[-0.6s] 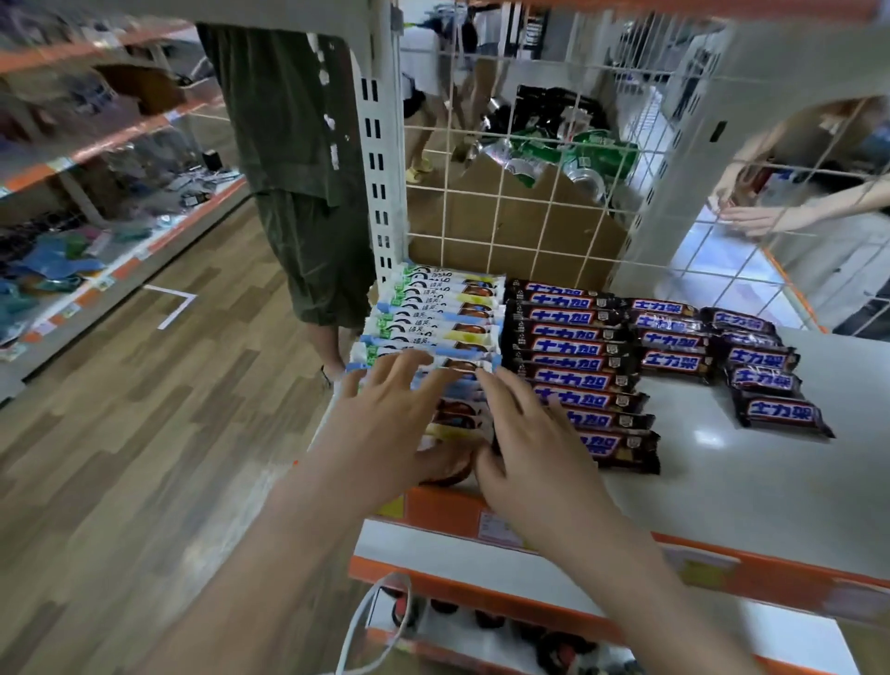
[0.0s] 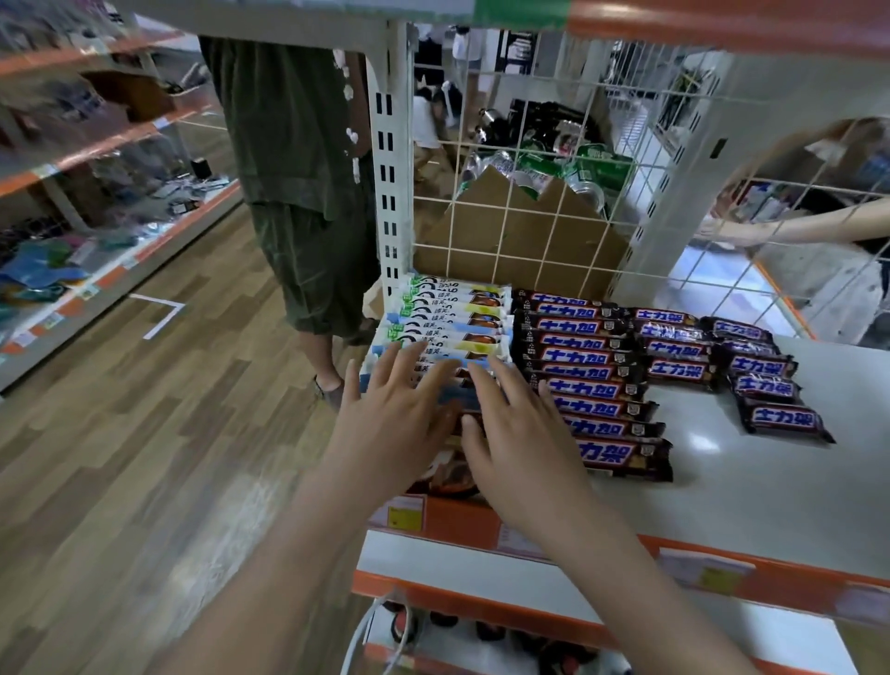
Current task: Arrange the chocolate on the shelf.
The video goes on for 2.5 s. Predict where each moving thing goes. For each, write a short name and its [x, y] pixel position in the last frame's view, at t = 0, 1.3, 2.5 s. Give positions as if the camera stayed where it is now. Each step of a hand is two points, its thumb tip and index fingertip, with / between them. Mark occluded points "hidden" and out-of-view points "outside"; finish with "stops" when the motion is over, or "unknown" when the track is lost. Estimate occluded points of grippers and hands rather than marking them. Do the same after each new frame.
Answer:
left hand: [456, 400]/[456, 355] [497, 355]/[497, 319] [578, 341]/[568, 306]
right hand: [462, 404]/[469, 348] [503, 358]/[510, 314] [595, 342]/[603, 307]

